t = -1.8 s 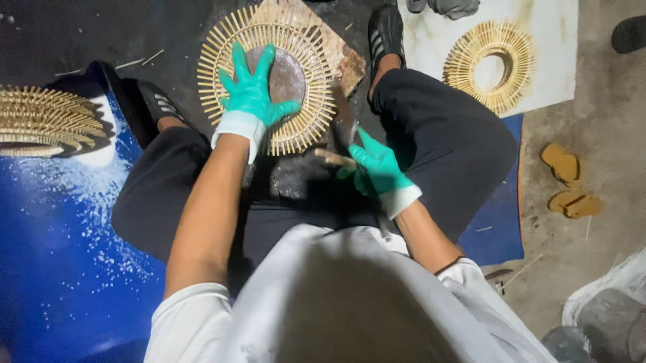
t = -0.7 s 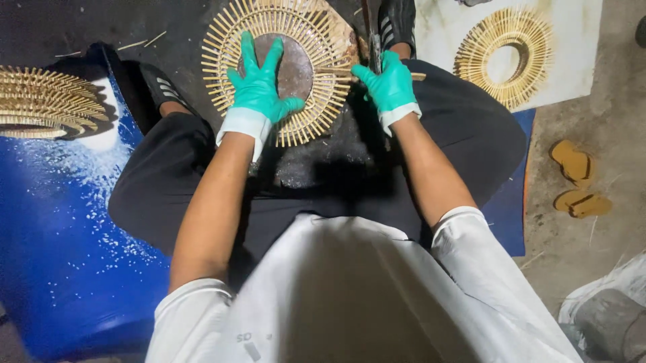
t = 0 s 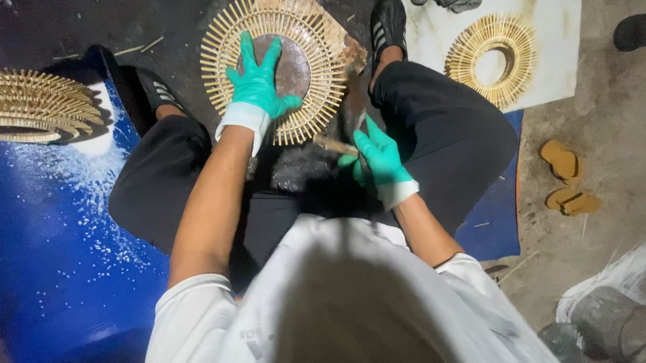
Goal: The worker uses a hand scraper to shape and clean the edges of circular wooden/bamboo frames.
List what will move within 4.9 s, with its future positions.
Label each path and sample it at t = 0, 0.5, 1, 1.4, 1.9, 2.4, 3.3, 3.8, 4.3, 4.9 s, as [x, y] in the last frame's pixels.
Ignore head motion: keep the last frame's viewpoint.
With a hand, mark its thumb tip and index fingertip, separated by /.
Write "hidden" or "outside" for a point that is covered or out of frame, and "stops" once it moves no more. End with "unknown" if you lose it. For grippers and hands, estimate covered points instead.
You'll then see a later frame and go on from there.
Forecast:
long dark metal scraper blade: [361, 146] [409, 71] [375, 63] [381, 67] [371, 60] [377, 56] [371, 52] [364, 59] [367, 56] [382, 52]
short flat bamboo stick: [341, 147] [377, 71] [367, 71] [371, 73] [365, 70] [371, 65] [366, 63] [361, 68] [361, 67] [371, 54]
left hand: [299, 108]/[276, 39] [297, 110]/[280, 46] [298, 108]/[270, 38] [295, 112]/[271, 43] [298, 106]/[267, 40] [296, 107]/[266, 46] stops
right hand: [353, 137]/[354, 116] [383, 71]/[400, 55] [354, 68]/[375, 58] [358, 68]/[379, 61] [351, 67]/[373, 54] [357, 62]/[379, 51] [353, 61]/[376, 46] [347, 66]/[370, 50] [348, 63]/[370, 46] [364, 45]/[380, 45]

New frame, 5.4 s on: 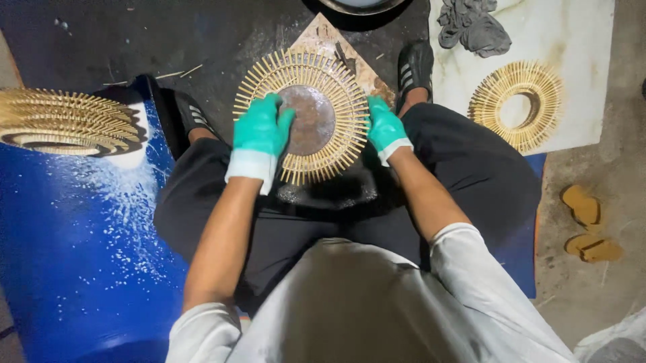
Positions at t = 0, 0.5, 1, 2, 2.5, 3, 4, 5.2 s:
round bamboo sunburst frame with solid centre: [302, 117] [300, 117] [304, 114] [303, 110] [300, 113] [299, 111] [309, 114] [371, 127]
long dark metal scraper blade: [367, 113] [358, 99] [358, 99] [358, 99] hidden hidden hidden hidden
left hand: [294, 114]/[277, 95] [304, 70]/[292, 63] [299, 70]/[285, 60] [265, 91]/[243, 65] [283, 122]/[235, 91] [281, 118]/[232, 93] [285, 126]/[237, 100] [369, 153]/[371, 137]
right hand: [368, 119]/[370, 98] [359, 84]/[372, 88] [338, 72]/[351, 79] [355, 45]/[370, 60] [337, 86]/[356, 91] [340, 130]/[360, 131] [357, 108]/[370, 119] [373, 88]/[372, 91]

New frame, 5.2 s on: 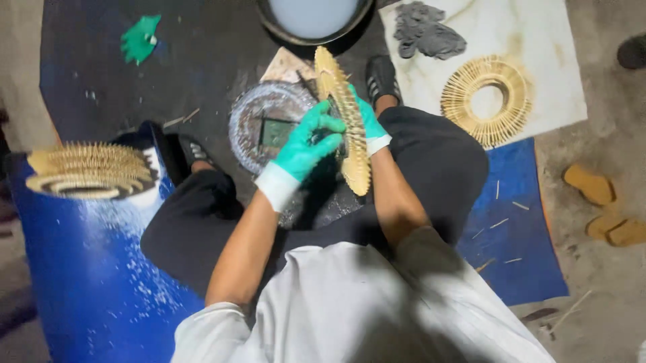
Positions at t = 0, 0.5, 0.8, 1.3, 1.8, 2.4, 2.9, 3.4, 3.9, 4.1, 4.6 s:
round bamboo sunburst frame with solid centre: [342, 121] [329, 101] [261, 126] [262, 133] [263, 122] [263, 116] [261, 118] [259, 118] stops
long dark metal scraper blade: hidden hidden [333, 98] [331, 104] [340, 108] [352, 160] [348, 169] stops
left hand: [335, 139]/[335, 125] [331, 110]/[330, 85] [266, 128]/[255, 113] [264, 142]/[265, 124] [286, 139]/[256, 97] [292, 136]/[260, 91] [290, 138]/[267, 87] [284, 143]/[271, 89] [283, 141]/[276, 91] stops
right hand: [343, 90]/[346, 94] [350, 97]/[359, 98] [338, 119]/[348, 112] [335, 118]/[347, 114] [336, 113]/[346, 113] [350, 157]/[346, 132] [344, 156]/[340, 147] [340, 154]/[336, 143] [340, 150]/[339, 136] [338, 151]/[337, 138] [337, 150]/[334, 138]

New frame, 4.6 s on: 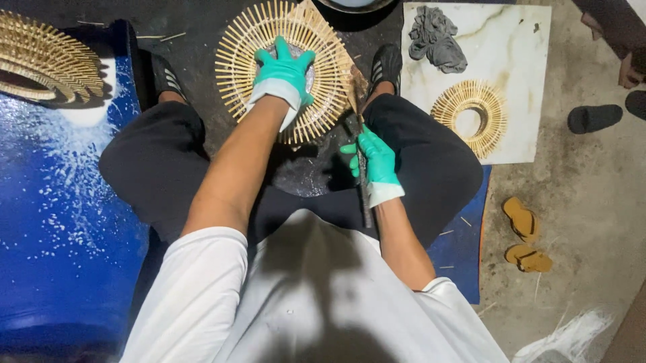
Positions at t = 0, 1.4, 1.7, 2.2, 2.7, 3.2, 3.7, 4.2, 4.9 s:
right hand: [361, 137]/[356, 124] [364, 138]/[358, 126] [366, 137]/[360, 125] [367, 137]/[360, 127] [369, 135]/[363, 125] [367, 137]/[362, 126] [366, 137]/[360, 127] [369, 138]/[364, 126] [363, 148]/[358, 137]

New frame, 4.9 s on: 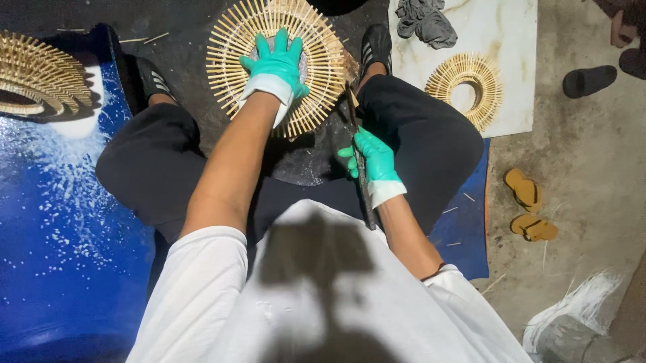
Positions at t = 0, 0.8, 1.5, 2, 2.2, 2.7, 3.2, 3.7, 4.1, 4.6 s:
long dark metal scraper blade: [358, 154] [357, 152] [360, 150] [361, 151] [361, 153] [358, 153] [362, 151] [341, 161] [345, 139] [345, 139]
left hand: [306, 95]/[300, 37] [307, 94]/[303, 47] [300, 102]/[303, 48] [304, 96]/[307, 57] [303, 98]/[295, 43] [300, 107]/[302, 51] [305, 95]/[299, 52] [304, 98]/[303, 54] [307, 95]/[305, 53] [307, 93]/[306, 51]
right hand: [358, 135]/[352, 125] [356, 134]/[351, 124] [356, 132]/[351, 121] [358, 131]/[353, 121] [358, 132]/[353, 121] [355, 134]/[351, 123] [360, 136]/[355, 124] [337, 131]/[341, 119] [337, 85]/[336, 89] [333, 84]/[327, 89]

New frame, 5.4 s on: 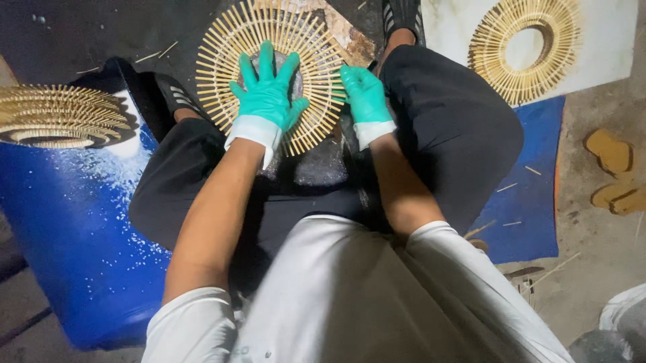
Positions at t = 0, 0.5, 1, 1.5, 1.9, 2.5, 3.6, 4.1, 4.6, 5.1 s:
left hand: [306, 105]/[297, 57] [306, 107]/[298, 57] [307, 106]/[296, 56] [308, 111]/[295, 59] [306, 116]/[296, 63] [306, 114]/[296, 58] [307, 120]/[292, 60] [307, 120]/[295, 60] [306, 120]/[300, 60] [309, 111]/[291, 51]
right hand: [343, 73]/[340, 72] [340, 69]/[338, 77] [337, 66]/[339, 76] [339, 69]/[339, 76] [341, 69]/[338, 73] [338, 62]/[336, 69] [342, 54]/[337, 58] [342, 54]/[340, 56] [336, 44]/[332, 54] [346, 61]/[343, 64]

